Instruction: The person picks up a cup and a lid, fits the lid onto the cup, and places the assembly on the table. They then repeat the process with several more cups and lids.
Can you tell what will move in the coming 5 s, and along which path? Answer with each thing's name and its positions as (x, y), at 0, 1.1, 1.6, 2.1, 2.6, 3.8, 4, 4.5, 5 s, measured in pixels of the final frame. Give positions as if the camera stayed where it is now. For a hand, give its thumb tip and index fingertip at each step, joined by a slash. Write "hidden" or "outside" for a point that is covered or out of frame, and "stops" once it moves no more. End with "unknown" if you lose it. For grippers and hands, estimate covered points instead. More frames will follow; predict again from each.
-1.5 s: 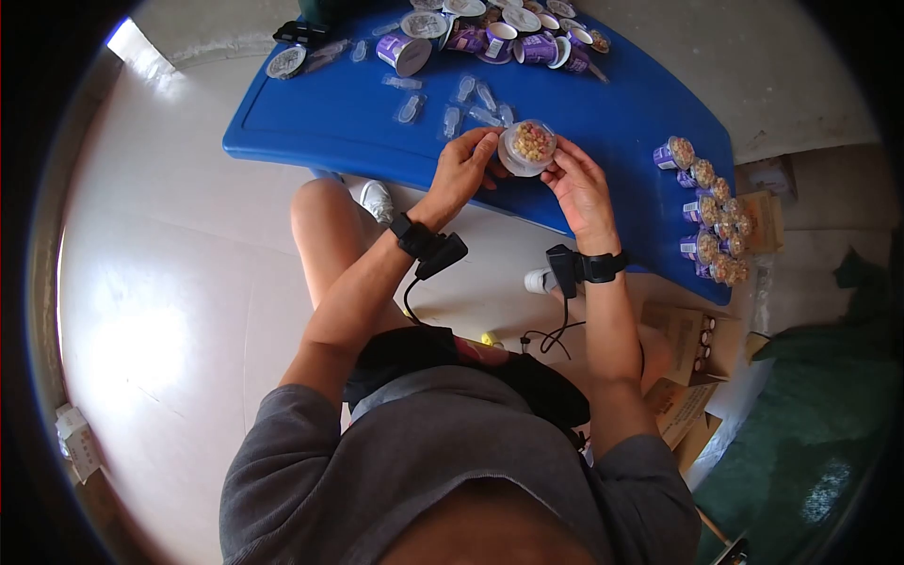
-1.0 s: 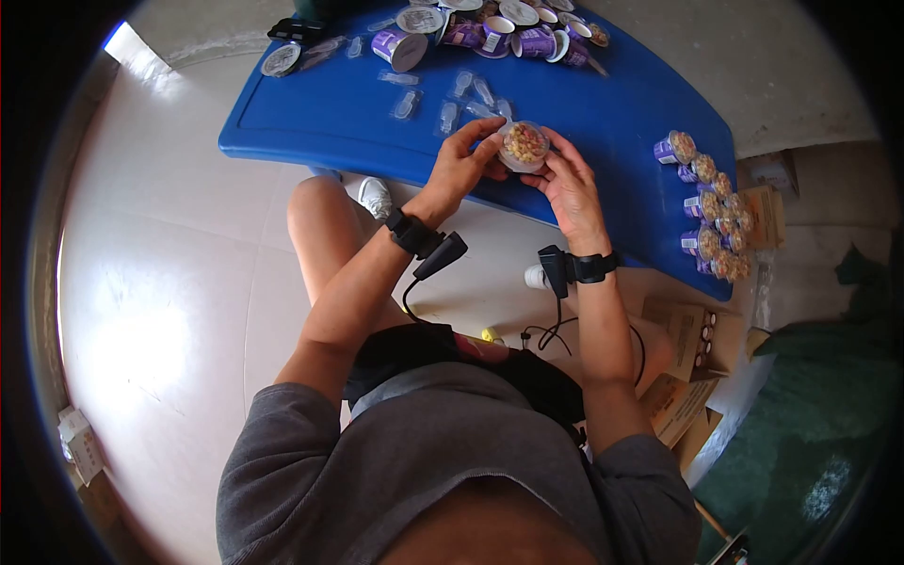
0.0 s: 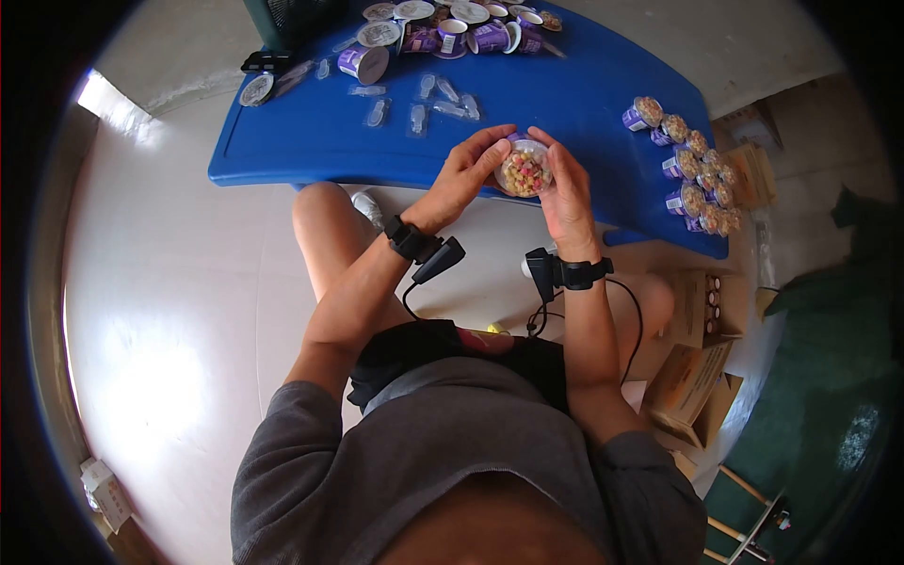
purple paper cup: (521, 165) (532, 113) (562, 104) (541, 109) (539, 113) (539, 116) (535, 125) (534, 118) (536, 115)
clear cereal-filled dome lid: (524, 169) (536, 106) (570, 95) (546, 101) (544, 108) (545, 110) (540, 120) (539, 112) (541, 106)
left hand: (504, 141)/(515, 130) (501, 75)/(525, 99) (539, 67)/(560, 94) (508, 73)/(530, 94) (512, 77)/(526, 97) (517, 84)/(535, 115) (509, 87)/(525, 117) (512, 83)/(528, 109) (517, 81)/(539, 108)
right hand: (557, 146)/(532, 134) (563, 88)/(530, 101) (599, 90)/(563, 98) (579, 91)/(545, 97) (571, 94)/(543, 101) stops

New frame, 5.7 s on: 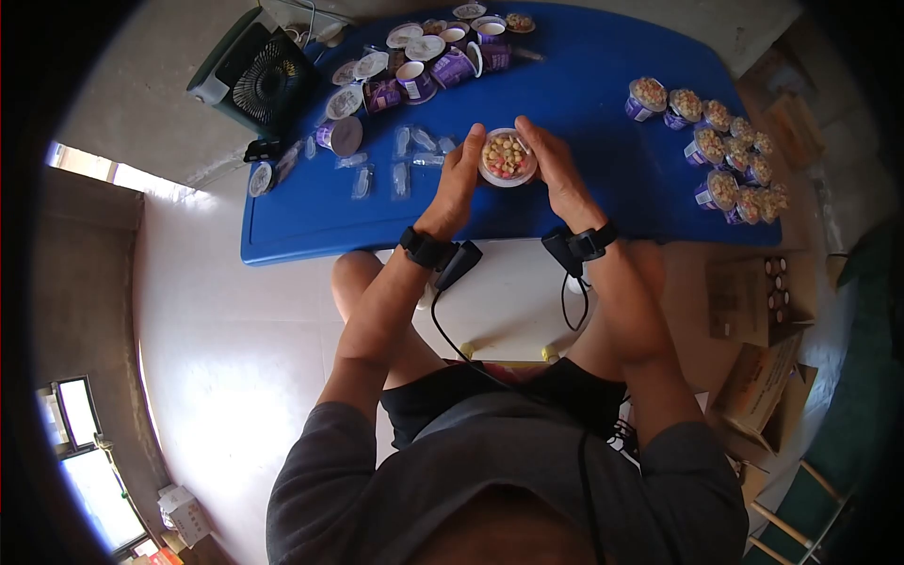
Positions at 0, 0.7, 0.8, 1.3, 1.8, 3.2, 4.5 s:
purple paper cup: (506, 164) (510, 170) (506, 173) (494, 154) (525, 151) (681, 192) (681, 192)
clear cereal-filled dome lid: (507, 157) (511, 163) (509, 164) (504, 135) (542, 130) (695, 183) (695, 183)
purple paper cup: (339, 136) (339, 136) (339, 136) (339, 136) (339, 136) (338, 135) (525, 161)
small wrapped plastic spoon: (400, 179) (400, 179) (400, 179) (400, 179) (400, 179) (400, 179) (383, 173)
left hand: (474, 128)/(499, 146) (482, 129)/(506, 148) (481, 132)/(503, 152) (523, 171)/(496, 132) (519, 175)/(498, 133) (331, 130)/(298, 129) (384, 185)/(378, 182)
right hand: (529, 119)/(512, 138) (525, 121)/(515, 144) (523, 126)/(512, 145) (525, 123)/(521, 116) (530, 137)/(552, 116) (594, 158)/(603, 147) (545, 143)/(553, 138)

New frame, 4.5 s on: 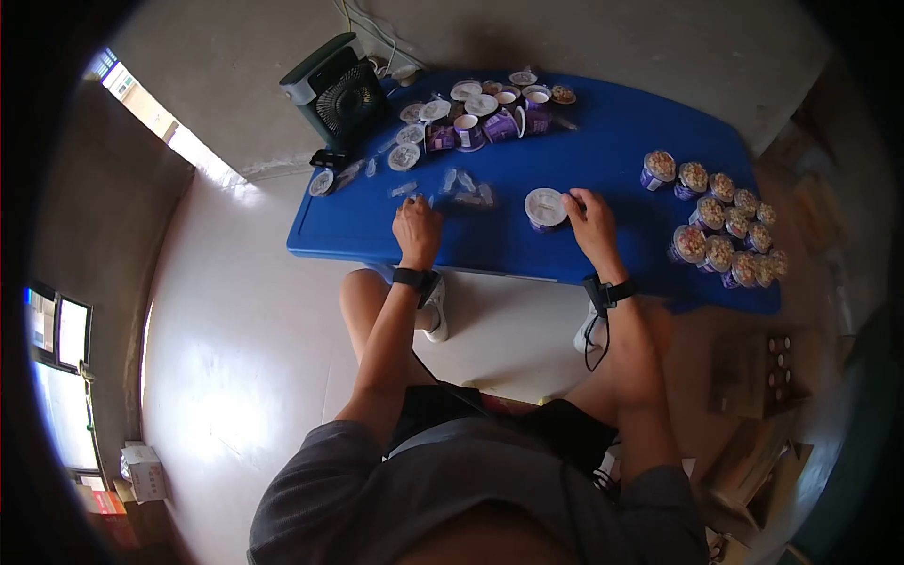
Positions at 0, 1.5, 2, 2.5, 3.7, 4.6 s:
clear cereal-filled dome lid: (404, 157) (404, 157) (404, 157) (404, 157) (555, 199) (550, 204)
small wrapped plastic spoon: (428, 202) (545, 206) (544, 205) (543, 206) hidden hidden
left hand: (427, 212)/(423, 208) (506, 248)/(504, 244) (487, 238)/(487, 231) (422, 183)/(417, 166) (508, 211)/(514, 207) (527, 197)/(532, 187)
right hand: (563, 197)/(572, 195) (555, 215)/(557, 205) (559, 204)/(560, 199) (570, 197)/(569, 193) (544, 214)/(563, 184) (568, 196)/(554, 190)

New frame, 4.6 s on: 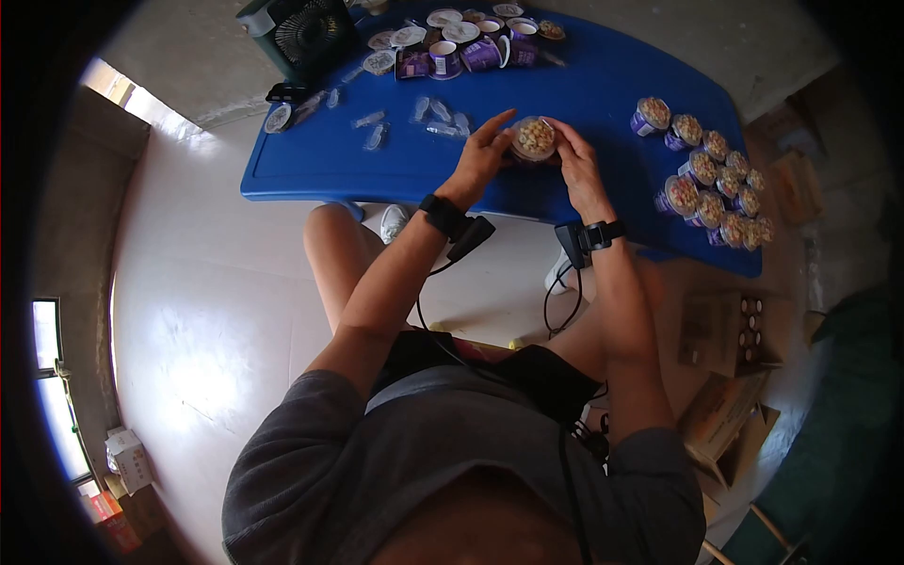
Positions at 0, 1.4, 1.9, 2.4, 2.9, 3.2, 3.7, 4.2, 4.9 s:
purple paper cup: (528, 147) (504, 143) (502, 145) (497, 140) (486, 134) (492, 144) (494, 148) stops
clear cereal-filled dome lid: (534, 138) (510, 148) (511, 144) (507, 135) (495, 129) (500, 140) (502, 148) stops
left hand: (512, 129)/(517, 119) (490, 120)/(501, 119) (480, 120)/(495, 128) (471, 117)/(490, 132) (460, 113)/(489, 123) (467, 118)/(491, 128) (469, 120)/(493, 134) stops
right hand: (557, 131)/(541, 123) (533, 127)/(517, 123) (535, 117)/(510, 128) (532, 108)/(504, 121) (527, 114)/(503, 123) (521, 116)/(500, 131) stops

